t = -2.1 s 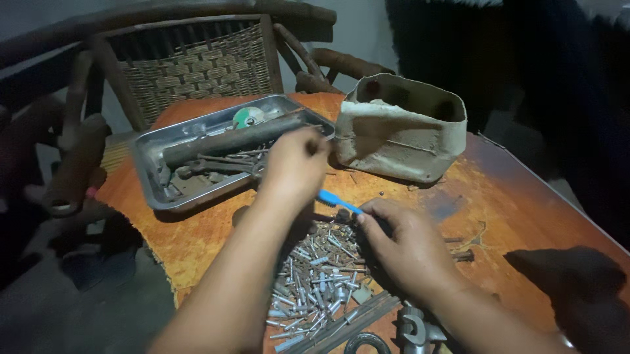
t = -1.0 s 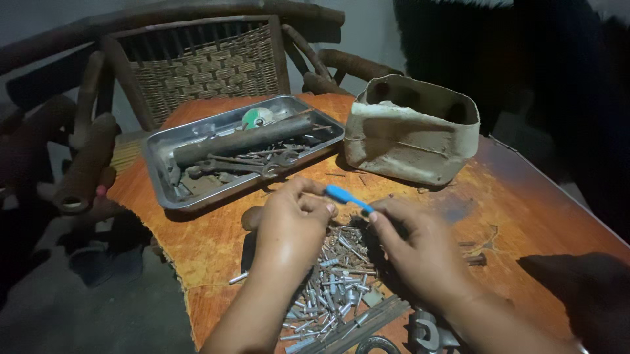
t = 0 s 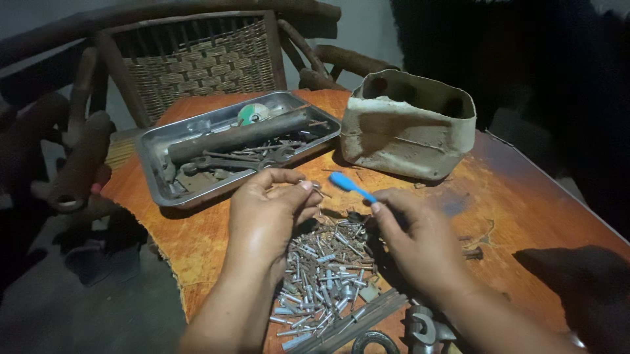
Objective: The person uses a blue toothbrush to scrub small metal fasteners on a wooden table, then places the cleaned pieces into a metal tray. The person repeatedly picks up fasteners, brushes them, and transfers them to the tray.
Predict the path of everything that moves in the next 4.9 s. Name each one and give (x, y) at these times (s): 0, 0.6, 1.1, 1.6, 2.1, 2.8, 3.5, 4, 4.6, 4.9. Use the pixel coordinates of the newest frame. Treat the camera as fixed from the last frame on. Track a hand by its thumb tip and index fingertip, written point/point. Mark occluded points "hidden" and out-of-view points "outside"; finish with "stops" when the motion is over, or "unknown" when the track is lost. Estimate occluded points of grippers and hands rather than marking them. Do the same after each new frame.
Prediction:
blue toothbrush: (361, 192) (360, 196) (354, 202) (353, 205) (352, 210) (358, 195) (363, 191) (360, 195) (357, 201) (354, 206)
thin rusty nail: (317, 190) (277, 168) hidden hidden hidden hidden hidden hidden hidden hidden
small silver rivet: hidden hidden hidden hidden hidden (336, 201) (329, 195) (286, 173) hidden hidden
left hand: (308, 183)/(305, 178) (271, 163)/(267, 160) (257, 148)/(250, 143) (258, 150)/(261, 142) (305, 225)/(286, 224) (333, 207)/(329, 206) (324, 200)/(335, 205) (282, 164)/(286, 173) (288, 182)/(279, 181) (294, 213)/(291, 204)
right hand: (374, 209)/(373, 207) (373, 212)/(372, 207) (368, 216)/(368, 212) (367, 218)/(369, 213) (367, 223)/(367, 217) (376, 210)/(374, 207) (379, 210)/(377, 206) (375, 210)/(373, 208) (372, 214)/(372, 210) (371, 219)/(370, 212)

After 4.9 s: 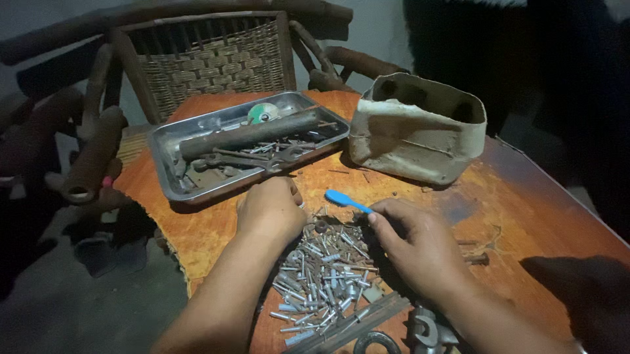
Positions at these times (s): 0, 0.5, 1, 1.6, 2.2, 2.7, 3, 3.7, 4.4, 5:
blue toothbrush: (357, 206) (357, 202) (366, 190) (364, 196) (359, 195) (361, 197) (360, 200) (355, 206) stops
short grey fastener: hidden (322, 182) (332, 197) (331, 196) (335, 199) (267, 144) hidden hidden hidden hidden
dark open-ended wrench: (234, 163) (234, 163) (234, 163) (234, 163) (234, 163) (241, 157) (244, 153) (252, 145) (247, 140) (249, 141)
left hand: (297, 212)/(294, 203) (324, 183)/(325, 184) (322, 202)/(328, 188) (324, 204)/(328, 188) (326, 191)/(328, 184) (267, 129)/(266, 136) (286, 163)/(268, 164) (282, 146)/(270, 139) (283, 175)/(275, 151) (272, 235)/(290, 219)
right hand: (374, 219)/(373, 213) (372, 216)/(372, 211) (382, 210)/(379, 201) (381, 212)/(379, 207) (373, 210)/(371, 200) (375, 214)/(373, 213) (371, 214)/(372, 212) (370, 220)/(371, 218) (366, 222)/(369, 221) (365, 223)/(371, 226)

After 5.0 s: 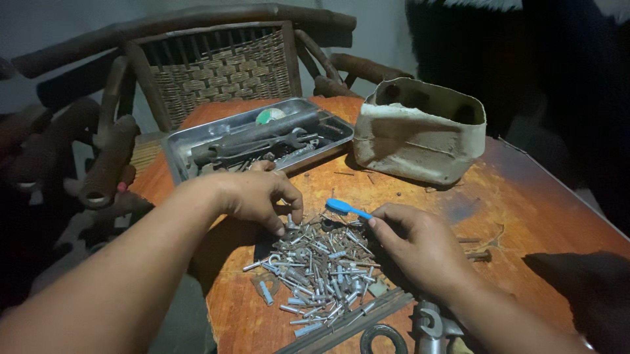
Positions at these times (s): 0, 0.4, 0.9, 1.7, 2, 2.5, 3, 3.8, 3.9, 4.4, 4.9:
blue toothbrush: (357, 211) (358, 215) (357, 214) (370, 196) (371, 193) (372, 201) (368, 204) (371, 200) stops
stubby silver bolt: (290, 223) (294, 225) (312, 213) (341, 194) (339, 188) (300, 155) hidden hidden hidden hidden hidden
left hand: (279, 237)/(296, 222) (287, 235)/(295, 221) (307, 216)/(303, 208) (332, 187)/(338, 181) (331, 184)/(335, 178) (299, 165)/(297, 153) (275, 161)/(278, 150) (324, 218)/(329, 205) (327, 222)/(327, 209) (338, 227)/(326, 213) (360, 240)/(348, 223)
right hand: (370, 224)/(376, 228) (370, 225)/(376, 227) (371, 225)/(374, 225) (384, 212)/(384, 209) (384, 211)/(386, 209) (384, 213)/(384, 208) (380, 219)/(384, 219) (385, 216)/(386, 214) stops

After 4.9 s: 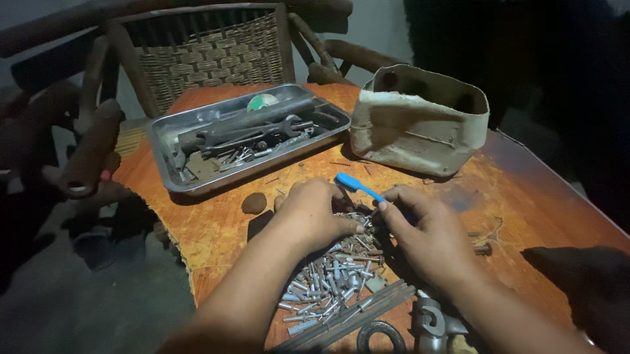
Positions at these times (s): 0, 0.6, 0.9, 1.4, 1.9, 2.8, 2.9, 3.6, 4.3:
blue toothbrush: (368, 191) (368, 189) (367, 189) (363, 191) (360, 193) (376, 180) (369, 183) (362, 194) (364, 193)
short silver screw: hidden (340, 205) (329, 184) (328, 188) (327, 188) (325, 177) (313, 160) hidden hidden
left hand: (355, 231)/(343, 214) (338, 209)/(332, 209) (327, 186)/(325, 192) (325, 188)/(326, 196) (328, 190)/(326, 195) (318, 179)/(321, 182) (308, 164)/(304, 165) (268, 138)/(264, 135) (334, 218)/(330, 201)
right hand: (382, 206)/(380, 206) (382, 205)/(379, 205) (382, 206)/(376, 206) (377, 205)/(373, 199) (374, 206)/(372, 194) (389, 197)/(387, 191) (385, 203)/(380, 201) (379, 211)/(378, 209) (379, 209)/(376, 211)

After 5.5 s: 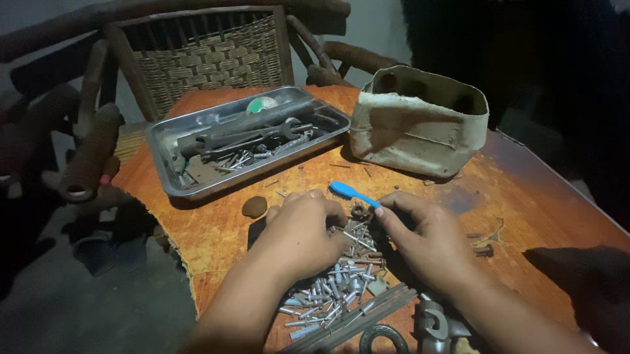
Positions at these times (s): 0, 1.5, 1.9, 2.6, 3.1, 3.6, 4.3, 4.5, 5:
blue toothbrush: (362, 198) (370, 188) (363, 195) (374, 184) (363, 195) stops
long silver blind rivet: (354, 239) (330, 191) (323, 191) (328, 185) (286, 130) hidden hidden hidden hidden
grey-blue wall anchor: hidden hidden hidden hidden hidden hidden hidden (338, 244) (355, 237)
left hand: (336, 240)/(339, 225) (322, 197)/(322, 211) (314, 198)/(319, 208) (312, 200)/(312, 193) (273, 135)/(272, 132) (279, 150)/(274, 148) (339, 249)/(324, 224) (332, 245)/(327, 221) (341, 236)/(344, 222)
right hand: (378, 213)/(377, 213) (385, 206)/(383, 205) (379, 211)/(373, 205) (388, 206)/(388, 206) (377, 209)/(375, 202) (375, 215)/(378, 215) stops

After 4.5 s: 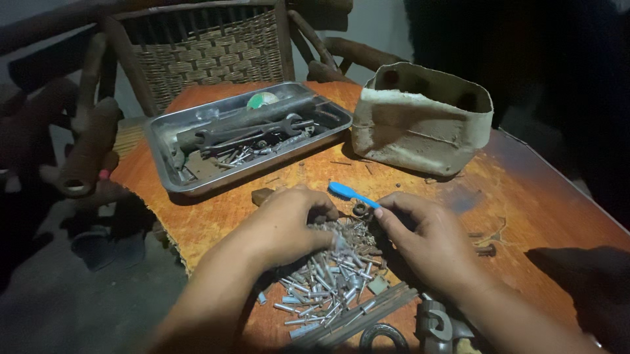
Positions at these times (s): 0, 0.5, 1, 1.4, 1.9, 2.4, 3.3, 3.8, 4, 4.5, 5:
blue toothbrush: (362, 199) (365, 196) (367, 193) (377, 187) (368, 196) (370, 196) (369, 195) (366, 192) (351, 159) (314, 178) (310, 191)
grey-blue wall anchor: (341, 242) (358, 236) (355, 219) (312, 169) (269, 143) hidden hidden hidden hidden hidden hidden
left hand: (335, 243)/(330, 218) (344, 234)/(347, 220) (345, 223)/(341, 217) (307, 175)/(304, 178) (270, 145)/(262, 134) (323, 244)/(324, 230) (347, 232)/(335, 231) (346, 198)/(331, 201) (323, 182)/(311, 185) (292, 192)/(287, 192) (288, 208)/(286, 211)
right hand: (375, 212)/(380, 216) (379, 212)/(380, 215) (382, 208)/(378, 206) (388, 202)/(388, 197) (384, 211)/(384, 211) (381, 210)/(383, 219) (381, 209)/(384, 216) (384, 210)/(382, 200) (369, 180)/(375, 171) (328, 196)/(330, 191) (320, 209)/(324, 203)

